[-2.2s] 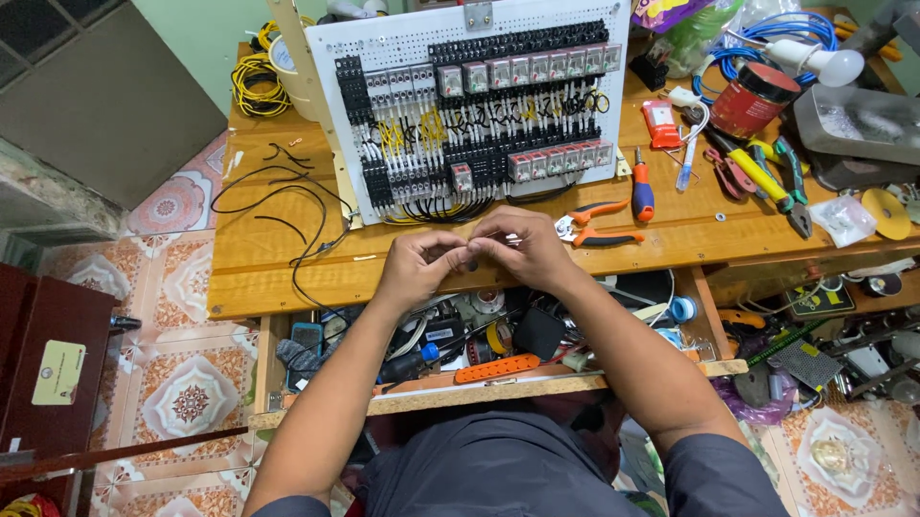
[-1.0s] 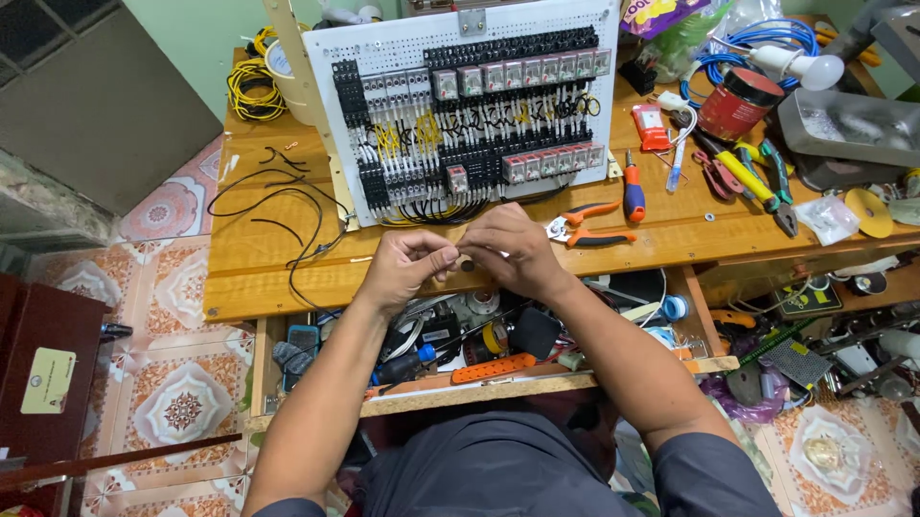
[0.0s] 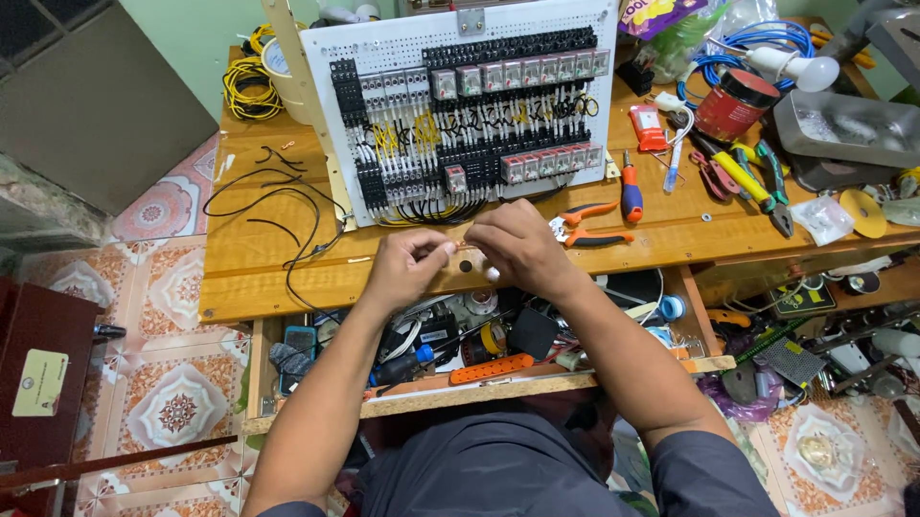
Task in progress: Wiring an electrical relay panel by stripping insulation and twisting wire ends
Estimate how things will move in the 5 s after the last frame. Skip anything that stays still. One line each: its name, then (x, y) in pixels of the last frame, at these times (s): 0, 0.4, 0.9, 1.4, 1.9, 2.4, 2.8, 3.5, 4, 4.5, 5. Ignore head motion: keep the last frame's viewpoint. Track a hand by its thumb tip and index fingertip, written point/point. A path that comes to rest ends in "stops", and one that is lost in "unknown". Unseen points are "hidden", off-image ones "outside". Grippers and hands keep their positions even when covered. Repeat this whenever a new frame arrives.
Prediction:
left hand: (453, 254)/(457, 254) (444, 234)/(447, 237) (442, 235)/(446, 234) (450, 236)/(454, 238) (443, 229)/(450, 230) (461, 250)/(468, 254) (450, 233)/(452, 231) (451, 238)/(458, 223) (448, 249)/(454, 241) (457, 252)/(464, 250) (451, 236)/(452, 234)
right hand: (472, 240)/(467, 234) (456, 244)/(452, 240) (452, 256)/(448, 212) (462, 242)/(453, 233) (458, 241)/(454, 238) (464, 236)/(459, 234) (454, 247)/(452, 242) (457, 246)/(450, 241) (461, 250)/(460, 248) (466, 240)/(462, 241) (459, 241)/(459, 239)

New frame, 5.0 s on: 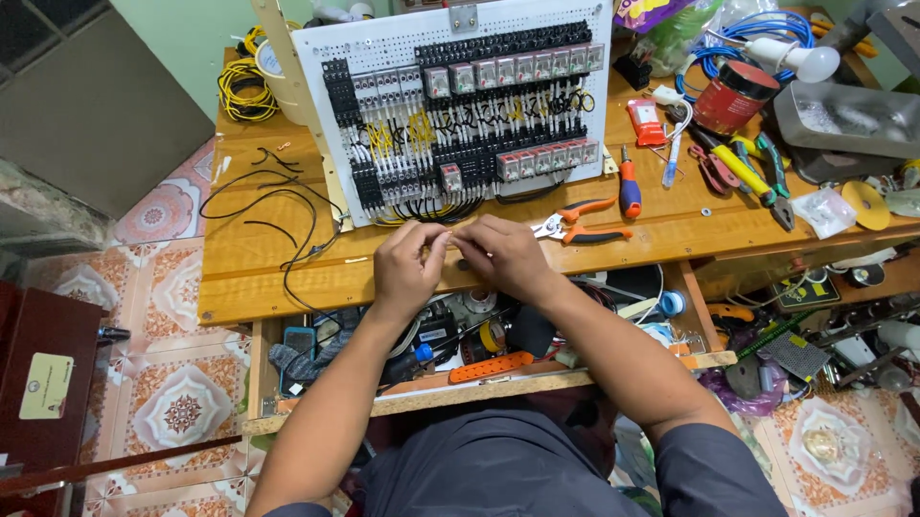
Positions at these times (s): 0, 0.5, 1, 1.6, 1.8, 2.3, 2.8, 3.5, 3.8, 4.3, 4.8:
short twisted copper wire: (451, 234) (456, 254) (447, 230) (447, 246) (449, 246) (453, 244) (455, 239) (451, 241) (452, 243) (448, 234) (450, 243)
left hand: (447, 233)/(448, 231) (451, 254)/(459, 252) (439, 228)/(442, 226) (444, 250)/(444, 246) (445, 247)/(450, 242) (451, 246)/(451, 243) (448, 245)/(446, 242) (450, 239)/(450, 240) (451, 245)/(450, 246) (442, 233)/(442, 235) (451, 240)/(450, 235)
right hand: (456, 239)/(455, 237) (457, 244)/(453, 249) (449, 233)/(447, 230) (450, 245)/(450, 241) (453, 244)/(454, 243) (455, 241)/(457, 246) (467, 230)/(461, 215) (455, 240)/(452, 239) (454, 243)/(457, 251) (460, 233)/(455, 225) (451, 243)/(448, 241)

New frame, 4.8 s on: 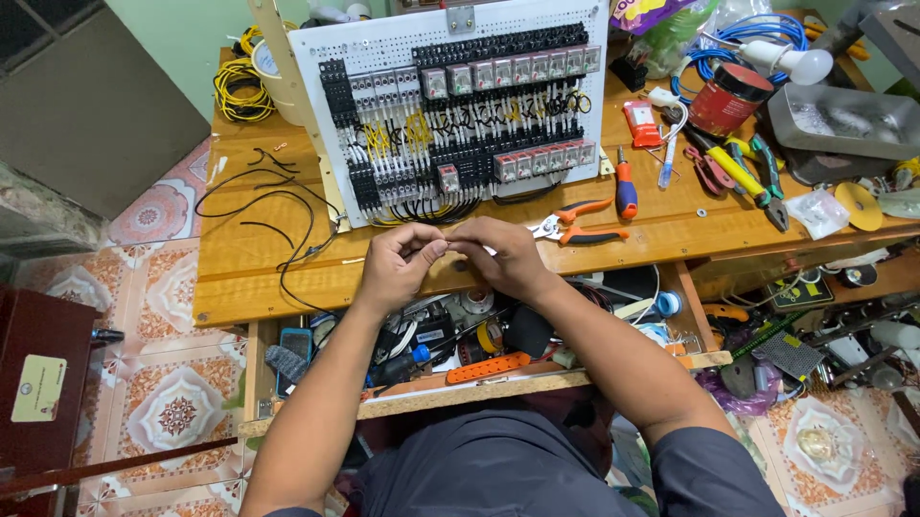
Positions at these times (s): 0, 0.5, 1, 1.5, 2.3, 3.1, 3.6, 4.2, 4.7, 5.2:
orange-handled pliers: (568, 225) (568, 225) (561, 229) (558, 240) (477, 288) (475, 282) (473, 283) (470, 286) (464, 295) (496, 262)
short twisted copper wire: (447, 243) (453, 237) (443, 227) (443, 215) (452, 227) (458, 231) (461, 231) (443, 231) (433, 251) (388, 215)
left hand: (448, 240)/(447, 235) (447, 238)/(449, 233) (435, 230)/(437, 228) (428, 228)/(434, 224) (440, 238)/(441, 235) (444, 240)/(446, 235) (448, 242)/(449, 238) (445, 252)/(437, 207) (429, 265)/(456, 244) (379, 224)/(387, 193)
right hand: (448, 244)/(444, 241) (457, 230)/(454, 226) (573, 254)/(559, 207) (532, 259)/(525, 248) (475, 321)/(450, 288) (470, 312)/(455, 282) (464, 311)/(449, 285) (468, 315)/(456, 302) (472, 338)/(449, 310) (507, 290)/(476, 266)

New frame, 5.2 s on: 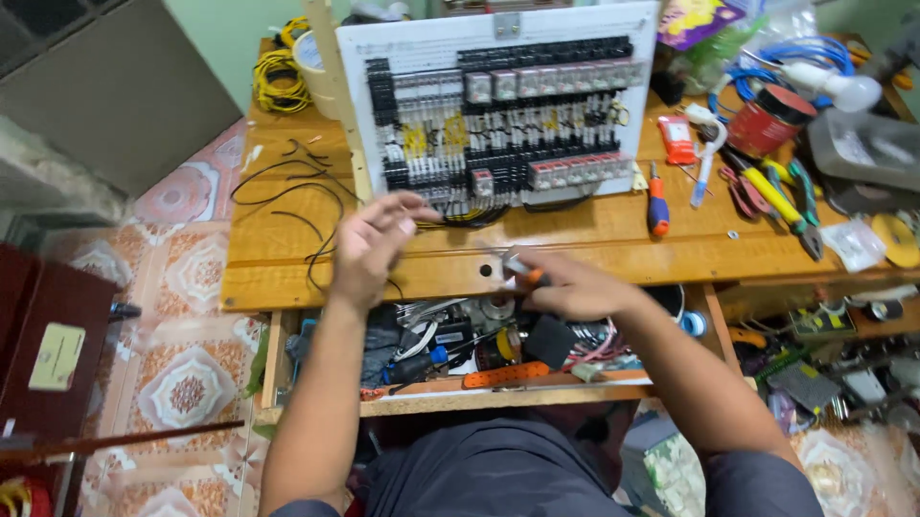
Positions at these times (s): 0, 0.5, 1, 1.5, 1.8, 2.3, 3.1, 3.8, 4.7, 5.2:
orange-handled pliers: (523, 271) (562, 222) (565, 222) (568, 237) (567, 238) (535, 276) (568, 225) (542, 257) (525, 255) (524, 256)
short twisted copper wire: (417, 214) (376, 175) (337, 138) stops
short black wire: hidden hidden hidden hidden (247, 159) (349, 179) (478, 206) (500, 232) (518, 230) (517, 234)
long thin black cable: (319, 205) (319, 205) (319, 205) (326, 207) (301, 217) (330, 222) stops
left hand: (413, 224)/(422, 194) (292, 92)/(303, 121) (302, 78)/(302, 96) (317, 134)/(297, 130) (266, 128)/(287, 137) (511, 258)/(519, 254) (473, 225)/(480, 223) (486, 241)/(493, 246) (500, 250)/(506, 251) (503, 251)/(504, 251)
right hand: (532, 299)/(502, 273) (556, 260)/(544, 237) (556, 256)/(545, 235) (561, 257)/(557, 225) (561, 255)/(558, 231) (502, 291)/(508, 273) (546, 242)/(538, 222) (540, 268)/(521, 234) (532, 273)/(515, 238) (530, 272)/(520, 244)

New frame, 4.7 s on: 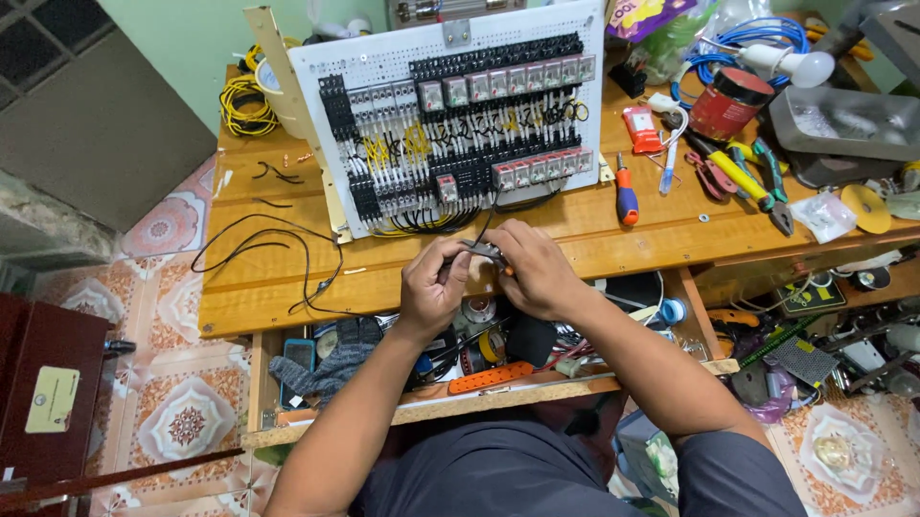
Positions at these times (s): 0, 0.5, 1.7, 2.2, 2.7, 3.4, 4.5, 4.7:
orange-handled pliers: (494, 256) (493, 257) (487, 275) (492, 269) (489, 259) (495, 260) (493, 272) (523, 250)
short black wire: (482, 231) (480, 235) (480, 243) (487, 238) (485, 238) (485, 239) (458, 245) (442, 226)
left hand: (465, 253)/(472, 253) (468, 253)/(470, 253) (483, 269)/(463, 262) (462, 260)/(469, 256) (462, 260)/(463, 262) (461, 254)/(462, 251) (468, 255)/(459, 256) (428, 236)/(432, 239)
right hand: (504, 272)/(482, 240) (502, 272)/(487, 245) (490, 293)/(471, 263) (496, 291)/(473, 257) (501, 280)/(490, 247) (505, 277)/(496, 244) (498, 295)/(478, 260) (532, 269)/(520, 237)

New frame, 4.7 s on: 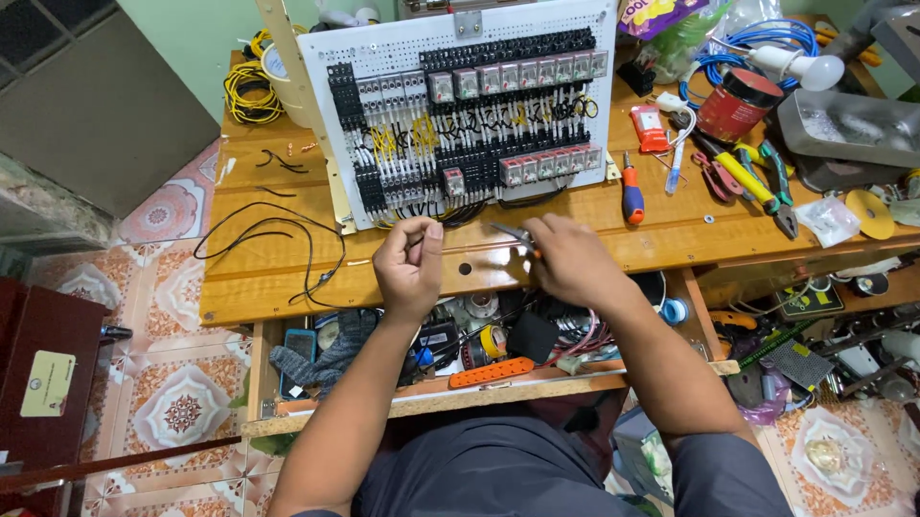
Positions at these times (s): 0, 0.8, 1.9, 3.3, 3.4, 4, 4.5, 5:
short black wire: (448, 218) (435, 239) (430, 280) (431, 262) (436, 263) (449, 249) (435, 255) hidden
left hand: (435, 227)/(439, 231) (415, 254)/(420, 251) (444, 284)/(433, 281) (449, 268)/(392, 267) (452, 268)/(391, 271) (444, 273)/(403, 266) (431, 256)/(405, 268) (426, 243)/(400, 264)
right hand: (537, 264)/(526, 232) (507, 258)/(510, 222) (427, 290)/(446, 287) (453, 265)/(468, 269) (462, 266)/(474, 271) (567, 171)/(548, 185) (529, 176)/(514, 181) (291, 173)/(291, 169)

